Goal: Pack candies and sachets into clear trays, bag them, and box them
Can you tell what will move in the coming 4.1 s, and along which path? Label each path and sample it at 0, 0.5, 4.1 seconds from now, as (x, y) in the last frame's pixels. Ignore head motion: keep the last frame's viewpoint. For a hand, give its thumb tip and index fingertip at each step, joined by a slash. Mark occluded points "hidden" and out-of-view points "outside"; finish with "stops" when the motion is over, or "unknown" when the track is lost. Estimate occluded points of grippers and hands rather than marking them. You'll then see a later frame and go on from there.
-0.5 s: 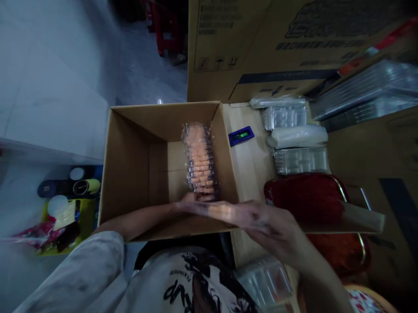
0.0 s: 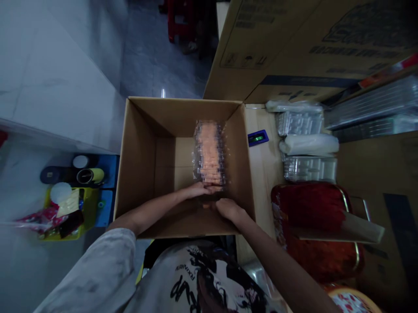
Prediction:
bagged tray of candies: (210, 206) (205, 196) hidden
left hand: (214, 193)/(214, 187) (194, 186)/(196, 188) (261, 281)/(271, 284)
right hand: (214, 209)/(213, 208) (211, 200)/(214, 197) outside

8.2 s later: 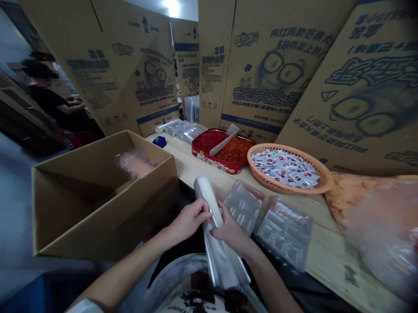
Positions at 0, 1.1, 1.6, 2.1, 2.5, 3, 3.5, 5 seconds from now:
bundle of clear plastic bags: (217, 231) hidden hidden (178, 227) (179, 250) (204, 251) (214, 253) (207, 251)
left hand: (210, 214)/(205, 217) outside unknown

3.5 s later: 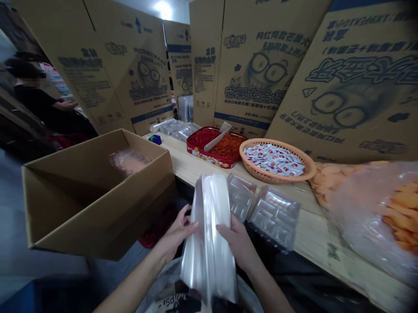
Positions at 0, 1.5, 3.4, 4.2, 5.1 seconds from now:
bundle of clear plastic bags: (210, 237) (204, 235) (203, 162) (202, 170) (200, 173)
left hand: (197, 222)/(191, 208) (194, 226)/(194, 215) (196, 158)/(204, 161) unknown
right hand: (216, 225)/(213, 211) (213, 225)/(210, 213) (198, 164)/(194, 160) (195, 172)/(193, 165) (196, 184)/(193, 176)

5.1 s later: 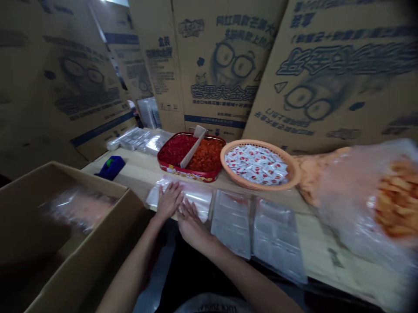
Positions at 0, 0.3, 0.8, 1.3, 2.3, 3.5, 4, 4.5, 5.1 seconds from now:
bundle of clear plastic bags: (181, 199) (170, 196) stops
clear plastic tray: (277, 237) (277, 237) (277, 237) (280, 237) (300, 246) (320, 253) (329, 265) (316, 253) (297, 243)
pale orange mango-shaped candy: hidden hidden hidden hidden hidden (310, 212) (314, 223) (299, 215) (283, 210)
left hand: (181, 193)/(183, 186) (185, 191)/(182, 183) (266, 264)/(274, 240) (266, 266)/(276, 245) (306, 237)/(283, 220) (333, 262)/(298, 215) (333, 261)/(296, 218) (311, 247)/(280, 211) (293, 243)/(270, 206)
right hand: (179, 221)/(173, 209) (266, 218)/(257, 206) (276, 204)/(271, 201) (281, 202)/(274, 200) (387, 203)/(379, 197) (323, 223)/(310, 211) (345, 216)/(342, 207) (374, 206)/(372, 208) (303, 206)/(298, 200)

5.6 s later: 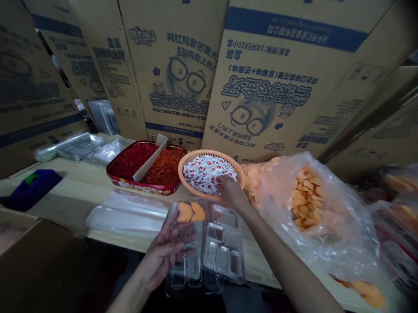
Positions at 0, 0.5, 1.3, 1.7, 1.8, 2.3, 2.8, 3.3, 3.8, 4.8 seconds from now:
clear plastic tray: (194, 243) (165, 221) (155, 215) (146, 215) (145, 215) (134, 217) (122, 214) (119, 210) (118, 211) (115, 214)
pale orange mango-shaped candy: (185, 212) (158, 197) (146, 195) (139, 196) (137, 196) (121, 200) (107, 199) (105, 197) (101, 197) (99, 199)
pale orange mango-shaped candy: (198, 211) (170, 195) (157, 192) (150, 191) (148, 192) (133, 195) (118, 194) (117, 191) (112, 192) (110, 194)
white and red sachet: hidden (212, 171) (146, 215) (139, 213) (137, 214) (122, 219) (108, 218) (107, 213) (104, 214) (103, 216)
white and red sachet: hidden hidden hidden (188, 177) (166, 189) (141, 209) (128, 206) (125, 202) (122, 202) (121, 204)
dark orange gummy candy: hidden hidden hidden hidden hidden hidden hidden (162, 175) (130, 209) (121, 216)
left hand: (182, 243)/(177, 212) (156, 224)/(153, 198) (147, 222)/(141, 198) (139, 221)/(137, 198) (137, 222)/(134, 198) (121, 226)/(118, 202) (107, 224)/(101, 204) (107, 220)/(103, 201) (105, 220)/(100, 199) (104, 224)/(101, 202)
right hand: (218, 187)/(214, 184) (206, 172)/(208, 175) (202, 174)/(198, 174) (185, 173)/(186, 175) (171, 183)/(172, 185) (159, 187)/(158, 186) (157, 177)/(159, 177) (156, 172)/(160, 171) (126, 206)/(132, 205) (117, 211)/(126, 205)

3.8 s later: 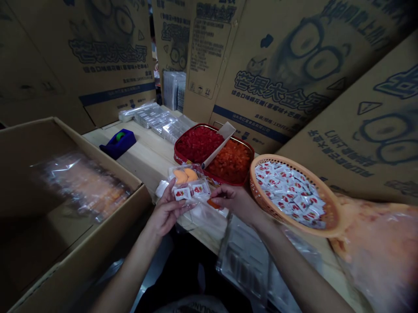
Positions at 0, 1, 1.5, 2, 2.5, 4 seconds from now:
clear plastic tray: (195, 197) (193, 200) (192, 203) stops
dark orange gummy candy: (214, 203) (210, 211) (209, 212) (207, 214) (208, 215) hidden
dark orange gummy candy: hidden (215, 208) (187, 227) (184, 226) (184, 228) (184, 230)
left hand: (185, 203)/(177, 177) (186, 207)/(179, 181) (184, 210)/(177, 183) (182, 209)/(175, 183) (183, 207)/(174, 183) (183, 211)/(177, 188)
right hand: (212, 200)/(213, 198) (210, 205)/(213, 199) (197, 212)/(194, 209) (212, 211)/(212, 214) (223, 177)/(217, 177) (199, 224)/(195, 224)

